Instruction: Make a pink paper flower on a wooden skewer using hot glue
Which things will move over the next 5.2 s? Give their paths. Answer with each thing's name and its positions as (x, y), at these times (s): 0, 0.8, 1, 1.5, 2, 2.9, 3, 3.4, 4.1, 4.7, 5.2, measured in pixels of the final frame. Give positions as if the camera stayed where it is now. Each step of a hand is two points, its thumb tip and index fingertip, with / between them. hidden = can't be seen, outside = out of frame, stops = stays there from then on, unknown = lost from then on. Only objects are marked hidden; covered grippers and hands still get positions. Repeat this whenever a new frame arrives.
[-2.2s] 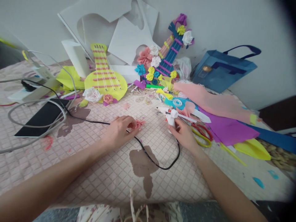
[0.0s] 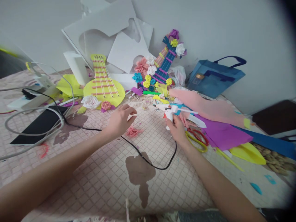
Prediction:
left hand: (135, 116)/(136, 115) (146, 109)/(146, 112) (151, 112)/(150, 110) (146, 113)/(144, 116) (126, 101)/(128, 103) (125, 127)/(124, 129) (124, 128)/(123, 130) (127, 133)/(126, 135) (127, 136)/(129, 134) stops
right hand: (166, 119)/(167, 122) (168, 121)/(167, 120) (167, 121)/(167, 121) (170, 120)/(169, 122) (170, 120)/(170, 123) (167, 124)/(169, 116) (168, 124)/(172, 118) (153, 133)/(151, 134) (140, 137)/(138, 137) (143, 136)/(142, 136) (157, 126)/(158, 126)

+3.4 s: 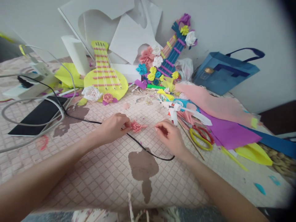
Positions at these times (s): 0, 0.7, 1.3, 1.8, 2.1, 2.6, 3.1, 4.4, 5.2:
white hot glue gun: (173, 109) (173, 109) (173, 109) (173, 109) (173, 109) (173, 109) (179, 113) (172, 109) (172, 109)
left hand: (130, 128)/(129, 130) (130, 130)/(132, 129) (130, 131)/(133, 127) (129, 131)/(133, 127) (130, 130)/(134, 127) (130, 128)/(132, 125) (129, 126)/(131, 122) (133, 121)/(133, 115) (142, 89)/(140, 91)
right hand: (158, 129)/(155, 130) (143, 132)/(142, 132) (146, 131)/(146, 131) (163, 121)/(164, 122) (183, 115)/(183, 114) (224, 116)/(219, 123) (178, 116)/(184, 122) (169, 119)/(170, 117) (171, 119)/(172, 120)

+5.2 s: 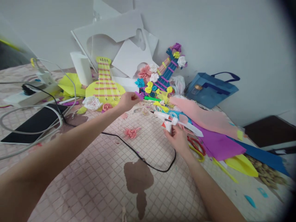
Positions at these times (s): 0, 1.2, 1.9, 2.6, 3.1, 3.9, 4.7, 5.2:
white hot glue gun: (167, 121) (166, 118) (163, 116) stops
wooden skewer: (187, 153) (187, 153) (187, 153) hidden hidden (203, 124) (161, 135) (159, 136)
left hand: (141, 101)/(138, 103) (134, 111)/(136, 109) (127, 123)/(127, 122) (124, 127)/(123, 127) (135, 144)/(137, 143) (135, 146)/(136, 148) (126, 136)/(126, 137) (126, 134)/(127, 135)
right hand: (166, 130)/(167, 131) (163, 124)/(166, 127) (181, 124)/(180, 127) (182, 138)/(186, 139) (177, 136)/(172, 131) (200, 128)/(201, 128) (162, 138)/(163, 142) (158, 138)/(159, 141)

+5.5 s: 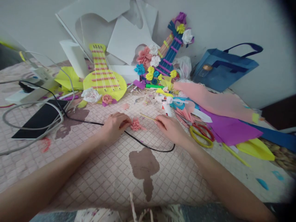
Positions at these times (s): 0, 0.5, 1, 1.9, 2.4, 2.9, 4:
small pink crepe paper flower: (136, 125) (138, 127) (139, 130) stops
wooden skewer: (157, 121) (157, 119) (150, 125) (152, 131) (152, 131) (152, 135) (153, 137)
left hand: (130, 123)/(131, 124) (131, 123)/(133, 125) (133, 124)/(136, 126) (137, 130)/(135, 129) (132, 128)/(133, 126) (131, 131)/(134, 129) (134, 138)/(137, 137)
right hand: (157, 122)/(156, 125) (154, 123)/(153, 123) (147, 127)/(144, 126) (147, 133)/(151, 136) (146, 134)/(149, 135) (152, 136)/(150, 138) (156, 138)/(154, 138)

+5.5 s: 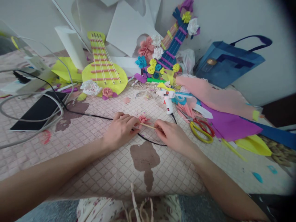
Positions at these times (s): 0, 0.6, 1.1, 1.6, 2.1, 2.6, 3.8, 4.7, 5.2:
wooden skewer: (156, 128) (157, 128) (154, 129) (154, 129) (157, 130) (165, 132) (166, 132) (166, 135) (165, 135)
left hand: (140, 127)/(138, 127) (141, 124)/(138, 125) (141, 125)/(137, 123) (141, 126)/(138, 125) (143, 128)/(141, 128) (143, 128)/(140, 127) (143, 129)/(141, 127) (144, 130)/(143, 129) (145, 130)/(143, 130)
right hand: (158, 130)/(156, 131) (158, 130)/(156, 131) (156, 131)/(153, 132) (154, 131)/(152, 132) (147, 132)/(146, 125) (147, 129)/(145, 128) (147, 130)/(144, 130) (149, 130)/(146, 131) (149, 130)/(146, 132)

